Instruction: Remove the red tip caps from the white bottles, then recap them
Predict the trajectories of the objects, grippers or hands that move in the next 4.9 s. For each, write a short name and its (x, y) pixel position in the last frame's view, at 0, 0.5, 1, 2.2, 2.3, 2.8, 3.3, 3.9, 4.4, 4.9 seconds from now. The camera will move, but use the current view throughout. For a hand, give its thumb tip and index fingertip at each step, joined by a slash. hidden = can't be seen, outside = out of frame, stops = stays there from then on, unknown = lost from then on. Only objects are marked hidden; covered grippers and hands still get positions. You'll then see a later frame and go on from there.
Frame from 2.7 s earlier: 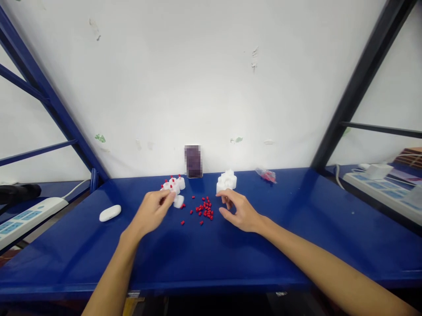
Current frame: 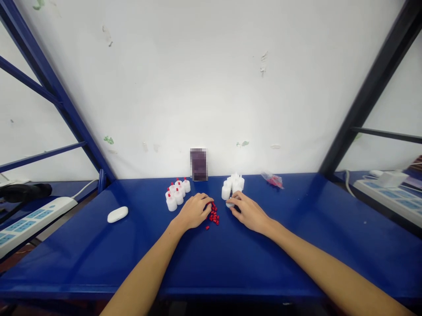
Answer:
small white bottle: (171, 203) (172, 200) (173, 198) (224, 217) (224, 216) (235, 203) (230, 200) (230, 200) hidden hidden
small white bottle: hidden hidden hidden (173, 206) (173, 206) (173, 206) (173, 206) (173, 199) (174, 194) (180, 194)
left hand: (211, 204)/(215, 201) (196, 187)/(198, 184) (171, 192)/(168, 200) (221, 214)/(218, 216) (222, 214)/(217, 216) (202, 198)/(203, 203) (211, 208)/(214, 204) (174, 187)/(171, 196) (176, 194)/(170, 200) (179, 187)/(176, 198)
right hand: (232, 207)/(226, 203) (230, 209)/(222, 210) (229, 214)/(220, 217) (222, 216)/(223, 222) (218, 223)/(221, 221) (230, 205)/(231, 205) (232, 199)/(227, 198) (231, 201)/(229, 200) (230, 216)/(224, 215) (225, 215)/(218, 213)

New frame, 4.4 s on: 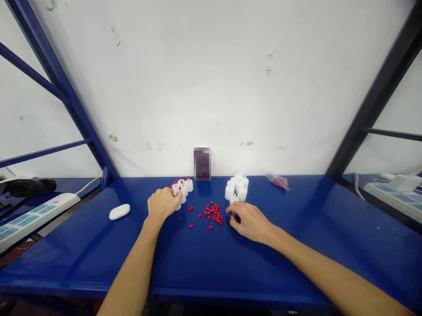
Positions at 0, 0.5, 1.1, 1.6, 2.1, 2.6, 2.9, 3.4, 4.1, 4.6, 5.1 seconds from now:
small white bottle: (177, 192) (183, 192) (226, 215) (228, 214) (246, 198) (240, 197) (238, 197) hidden hidden hidden hidden
small white bottle: hidden hidden (176, 205) (176, 205) (176, 205) (176, 205) (176, 205) (178, 205) (181, 197) (216, 203) (219, 201)
red tip cap: hidden hidden hidden hidden (235, 243) (235, 243) (235, 243) hidden hidden (230, 217) hidden
left hand: (179, 192)/(173, 198) (182, 185)/(179, 196) (218, 204)/(220, 209) (227, 213)/(220, 213) (202, 194)/(204, 198) (211, 202)/(215, 200) (212, 201)/(215, 198) (178, 188)/(173, 198) (180, 201)/(174, 207) (211, 200)/(210, 208) (212, 201)/(214, 201)
right hand: (234, 216)/(227, 215) (229, 215)/(222, 212) (225, 221)/(218, 212) (221, 221)/(222, 216) (237, 200)/(240, 203) (236, 197)/(233, 195) (234, 199)/(233, 197) (236, 242)/(246, 238) (224, 221)/(233, 229) (235, 217)/(227, 210) (230, 215)/(222, 210)

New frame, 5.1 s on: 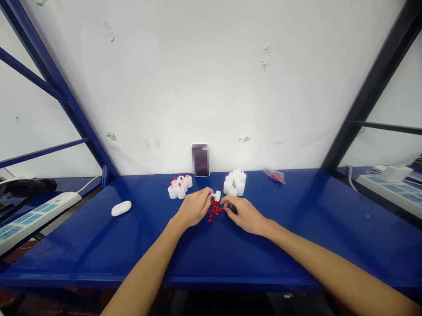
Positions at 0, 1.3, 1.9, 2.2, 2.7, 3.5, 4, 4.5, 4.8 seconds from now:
small white bottle: (217, 196) (239, 210) (232, 192) (233, 193) (236, 189) (236, 189) (236, 189) hidden hidden
small white bottle: hidden hidden hidden hidden (178, 186) (223, 210) (227, 207) (232, 200) (235, 200)
left hand: (210, 196)/(213, 196) (212, 199)/(210, 199) (210, 202)/(213, 200) (202, 192)/(206, 190) (181, 183)/(178, 183) (216, 198)/(217, 207) (227, 208)/(220, 211) (202, 197)/(196, 204) (189, 185)/(187, 187)
right hand: (228, 209)/(221, 205) (224, 209)/(236, 214) (232, 197)/(229, 186) (234, 197)/(230, 188) (235, 198)/(231, 186) (222, 218)/(219, 208) (218, 215)/(223, 213) (232, 200)/(226, 199) (233, 202)/(232, 201)

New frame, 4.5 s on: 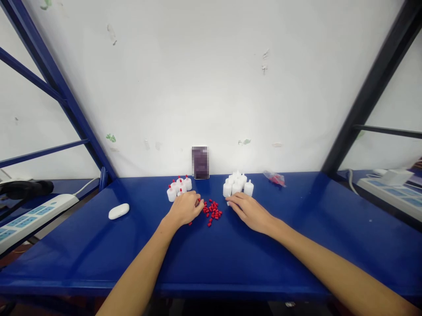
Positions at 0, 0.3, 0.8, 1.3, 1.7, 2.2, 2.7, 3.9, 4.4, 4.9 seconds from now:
small white bottle: hidden hidden (180, 190) (223, 217) (226, 211) (226, 210) (243, 193) hidden hidden hidden
small white bottle: hidden hidden hidden (186, 197) (186, 197) (186, 197) hidden (218, 202) (224, 210) (224, 210)
left hand: (201, 200)/(195, 207) (188, 187)/(186, 189) (183, 188)/(179, 189) (217, 202)/(215, 212) (220, 209)/(218, 212) (224, 215)/(219, 213) (203, 200)/(199, 207) (211, 198)/(207, 205) (218, 207)/(222, 205) (221, 211)/(221, 211)
right hand: (232, 203)/(226, 202) (233, 205)/(231, 204) (233, 201)/(229, 202) (221, 224)/(221, 216) (224, 208)/(222, 214) (216, 221)/(221, 214) (240, 194)/(232, 191) (226, 214)/(220, 197) (228, 209)/(225, 207) (220, 224)/(217, 207)

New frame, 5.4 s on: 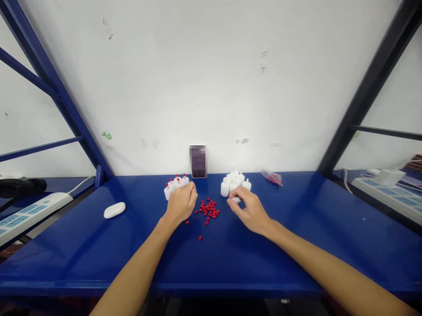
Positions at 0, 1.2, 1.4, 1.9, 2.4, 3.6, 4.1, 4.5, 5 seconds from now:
small white bottle: (168, 193) (168, 193) (169, 192) (198, 198) (201, 202) (231, 211) (242, 195) stops
small white bottle: hidden hidden hidden hidden hidden hidden hidden (170, 190) (189, 185)
left hand: (195, 190)/(195, 196) (167, 184)/(165, 190) (167, 182)/(165, 189) (194, 193)/(189, 201) (196, 194)/(193, 203) (212, 203)/(210, 206) (199, 198)/(194, 202) (169, 185)/(165, 193) (184, 186)/(186, 190)
right hand: (229, 201)/(231, 203) (235, 200)/(232, 197) (237, 199)/(233, 198) (233, 204)/(232, 204) (238, 194)/(238, 195) (217, 213)/(224, 215) (241, 189)/(236, 185) (241, 192)/(238, 190) (234, 199)/(230, 190)

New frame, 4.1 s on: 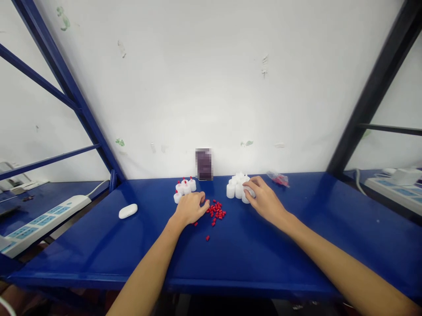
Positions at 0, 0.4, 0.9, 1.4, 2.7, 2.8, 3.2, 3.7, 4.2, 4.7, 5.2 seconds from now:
small white bottle: hidden (178, 192) (196, 187) (228, 212) (234, 203) (233, 203) hidden hidden hidden hidden hidden
small white bottle: (177, 197) (177, 197) (177, 197) (177, 197) (180, 197) (180, 197) (223, 205) (227, 210) (227, 208) (233, 202) (236, 202)
left hand: (206, 199)/(202, 204) (177, 187)/(173, 194) (192, 188)/(193, 191) (223, 208)/(223, 211) (183, 189)/(179, 194) (180, 191)/(176, 197) (216, 198)/(214, 207) (223, 212)/(222, 214) (220, 208)/(219, 208) (206, 201)/(204, 211) (195, 190)/(195, 187)
right hand: (247, 190)/(242, 187) (247, 193)/(244, 192) (240, 200)/(235, 191) (231, 210)/(228, 211) (236, 205)/(234, 206) (237, 205)/(234, 204) (226, 217)/(220, 202) (225, 213)/(221, 211) (221, 215)/(225, 211) (238, 199)/(230, 194) (238, 204)/(233, 202)

